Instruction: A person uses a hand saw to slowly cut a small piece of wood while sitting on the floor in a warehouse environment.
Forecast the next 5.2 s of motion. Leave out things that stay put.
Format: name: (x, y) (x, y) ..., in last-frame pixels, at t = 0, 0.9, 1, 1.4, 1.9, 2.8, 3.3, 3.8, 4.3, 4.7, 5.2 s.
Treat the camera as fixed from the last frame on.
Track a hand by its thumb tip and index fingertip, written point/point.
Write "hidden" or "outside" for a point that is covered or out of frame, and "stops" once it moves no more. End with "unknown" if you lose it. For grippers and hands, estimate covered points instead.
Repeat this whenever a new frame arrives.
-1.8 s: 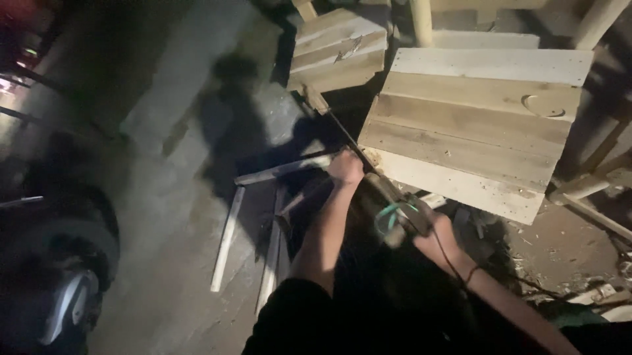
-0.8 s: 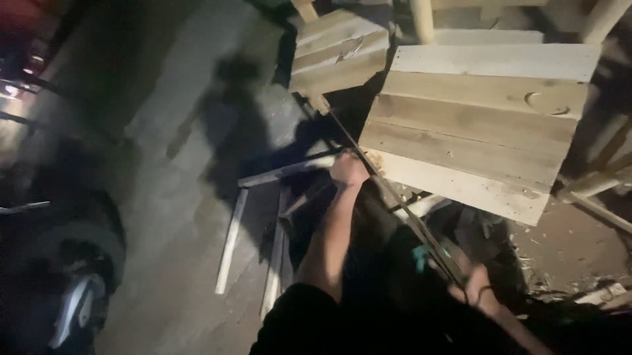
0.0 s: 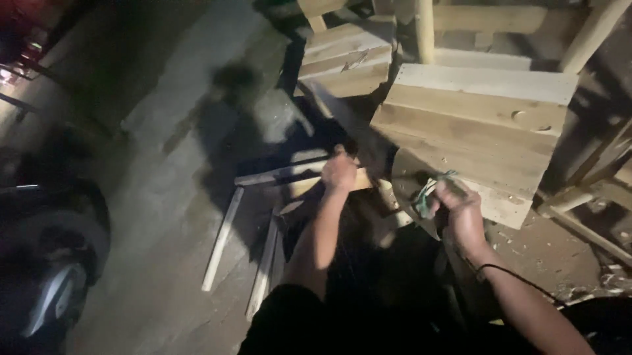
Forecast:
hand saw: (387, 161) (459, 153) (470, 156) (470, 156) (470, 156) (470, 156) (470, 156) (470, 156) (470, 156) (457, 156) (455, 153)
short wooden slat: (320, 183) (343, 166) (351, 165) (360, 173) (390, 236) (412, 254) (406, 237) (412, 244) (407, 231) (374, 199) (361, 190)
left hand: (344, 159)/(337, 150) (391, 173)/(397, 161) (409, 180)/(413, 166) (447, 220)/(441, 176) (411, 244)/(398, 251) (407, 263)/(412, 238) (421, 256)/(428, 233) (420, 254)/(427, 244) (413, 251)/(408, 235) (393, 215)/(378, 180) (377, 206)/(369, 168)
right hand: (436, 173)/(430, 202) (493, 204)/(483, 187) (433, 217)/(444, 194) (433, 221)/(430, 212) (446, 217)/(433, 219) (441, 212)/(431, 225) (449, 199)/(438, 210) (446, 204)/(436, 213) (443, 190)/(429, 203) (474, 220)/(483, 199) (487, 216)/(479, 204)

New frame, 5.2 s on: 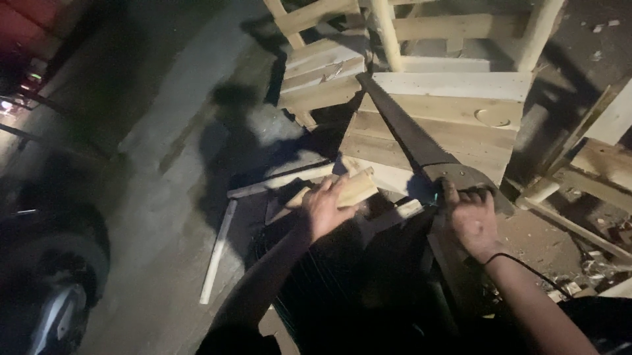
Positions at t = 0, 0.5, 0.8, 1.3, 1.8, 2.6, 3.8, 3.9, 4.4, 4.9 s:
hand saw: (428, 154) (411, 168) (365, 189) (361, 191) (361, 194) (350, 180) (353, 167) (368, 160) (390, 171) (387, 177)
short wooden slat: (341, 194) (330, 180) (327, 182) (315, 185) (315, 187) (314, 190) (316, 187) (315, 191) (304, 170) (311, 169)
left hand: (356, 209)/(347, 173) (343, 188)/(331, 167) (340, 188)/(330, 174) (334, 167)/(331, 173) (337, 174)/(336, 178) (335, 172)/(337, 174) (338, 170)/(337, 177) (344, 168)/(339, 173) (331, 137)/(321, 144) (336, 137)/(331, 140)
right hand: (462, 212)/(455, 201) (449, 227)/(452, 211) (412, 252)/(406, 228) (399, 263)/(390, 230) (394, 272)/(392, 228) (374, 233)/(378, 212) (382, 205)/(384, 196) (393, 205)/(398, 205) (431, 228)/(443, 223) (424, 233)/(430, 222)

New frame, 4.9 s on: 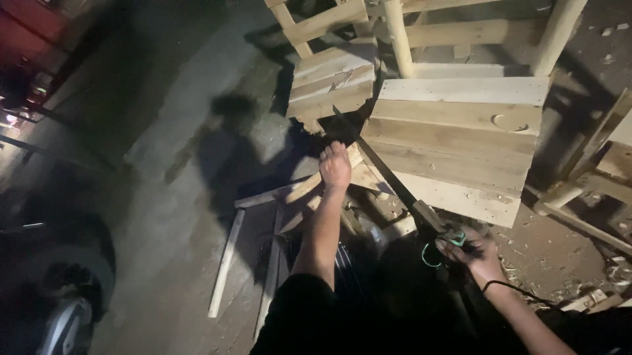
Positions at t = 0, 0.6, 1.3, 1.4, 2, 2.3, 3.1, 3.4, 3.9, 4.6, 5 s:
hand saw: (398, 187) (396, 183) (379, 199) (380, 202) (384, 208) (380, 211) (388, 216) (366, 190) (366, 190) (385, 210) (409, 198)
short wooden slat: (318, 178) (324, 192) (323, 187) (323, 190) (322, 192) (320, 194) (321, 196) (320, 200) (322, 201) (321, 193) (321, 194)
left hand: (343, 146)/(338, 149) (360, 177)/(358, 167) (353, 174)/(343, 167) (359, 175)/(343, 169) (351, 172)/(346, 177) (348, 175)/(345, 183) (347, 176)/(348, 187) (346, 181)/(348, 190) (351, 184)/(348, 194) (347, 173)/(346, 181) (347, 172)/(343, 179)
right hand: (438, 244)/(443, 232) (433, 247)/(439, 233) (422, 282)/(415, 248) (421, 284)/(414, 248) (426, 292)/(419, 261) (423, 290)/(419, 262) (421, 276)/(421, 265) (400, 240)/(397, 229) (399, 242)/(394, 234) (433, 279)/(438, 270) (446, 272)/(451, 240)

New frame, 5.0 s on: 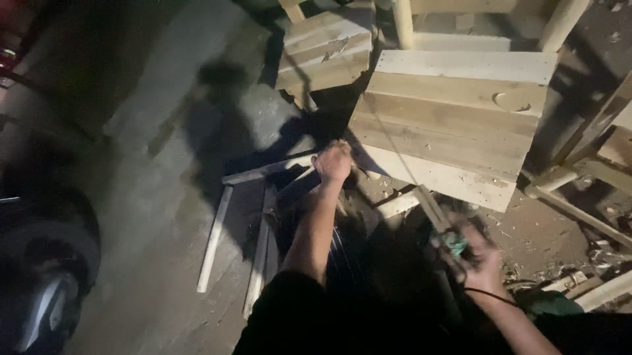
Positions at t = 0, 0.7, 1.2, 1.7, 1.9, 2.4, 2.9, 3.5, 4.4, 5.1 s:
hand saw: (407, 173) (372, 184) (356, 161) (358, 160) (377, 189) (380, 191) (371, 177) (388, 199) (379, 182) (387, 196)
right hand: (441, 249)/(447, 217) (415, 262)/(410, 233) (385, 226)/(385, 206) (390, 217)/(384, 205) (416, 260)/(414, 247) (430, 274)/(421, 246) (409, 247)/(408, 222) (438, 286)/(435, 267) (435, 253)/(416, 248) (431, 264)/(433, 258)

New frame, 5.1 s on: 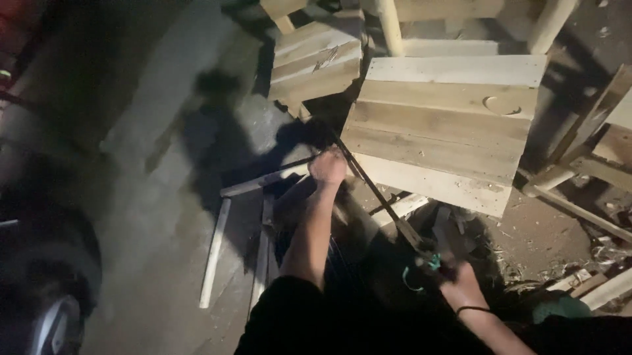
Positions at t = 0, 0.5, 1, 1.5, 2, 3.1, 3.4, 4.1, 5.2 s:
hand saw: (383, 202) (396, 201) (371, 184) (371, 192) (352, 168) (397, 170) (449, 145) (470, 143) (470, 143)
short wooden slat: (310, 174) (311, 172) (312, 174) (310, 176) (310, 179) (314, 172) (305, 177) (352, 196) (417, 222)
left hand: (334, 149)/(333, 163) (335, 148)/(334, 161) (338, 153)/(338, 164) (341, 157)/(340, 163) (338, 156)/(337, 168) (338, 149)/(337, 153) (338, 138)/(335, 147) (422, 165)/(409, 171) (407, 235)/(419, 229)
right hand: (429, 269)/(430, 263) (446, 256)/(443, 244) (418, 255)/(409, 224) (415, 273)/(413, 243) (383, 230)/(382, 219) (427, 222)/(427, 201) (487, 222)/(504, 213) (452, 183)/(434, 186) (474, 186)/(447, 202)

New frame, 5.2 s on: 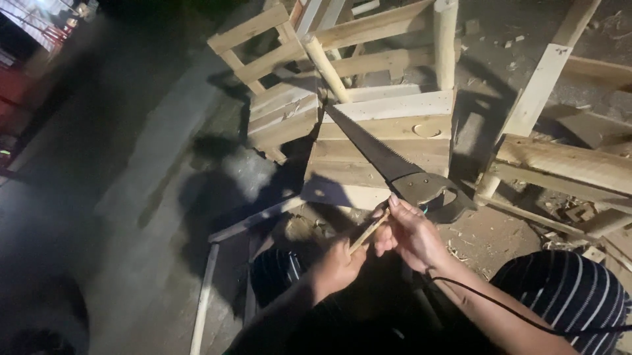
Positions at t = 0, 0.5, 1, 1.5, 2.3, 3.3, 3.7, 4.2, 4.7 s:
short wooden slat: (362, 238) (350, 251) (355, 258) (361, 247) (344, 228) (372, 250) (378, 251) (377, 251) (379, 246)
left hand: (359, 252)/(369, 245) (365, 259)/(368, 248) (372, 266)/(381, 253) (369, 259)/(380, 246) (351, 233)/(355, 207) (367, 274)/(377, 267) (378, 268)/(378, 262) (383, 269)/(375, 274) (378, 260)/(373, 255)
right hand: (395, 200)/(378, 217) (389, 218)/(372, 207) (383, 234)/(378, 229) (396, 205)/(376, 217) (410, 188)/(394, 189) (392, 217)/(390, 221) (396, 216)/(392, 221) (396, 212)/(392, 224) (394, 209)/(393, 216)

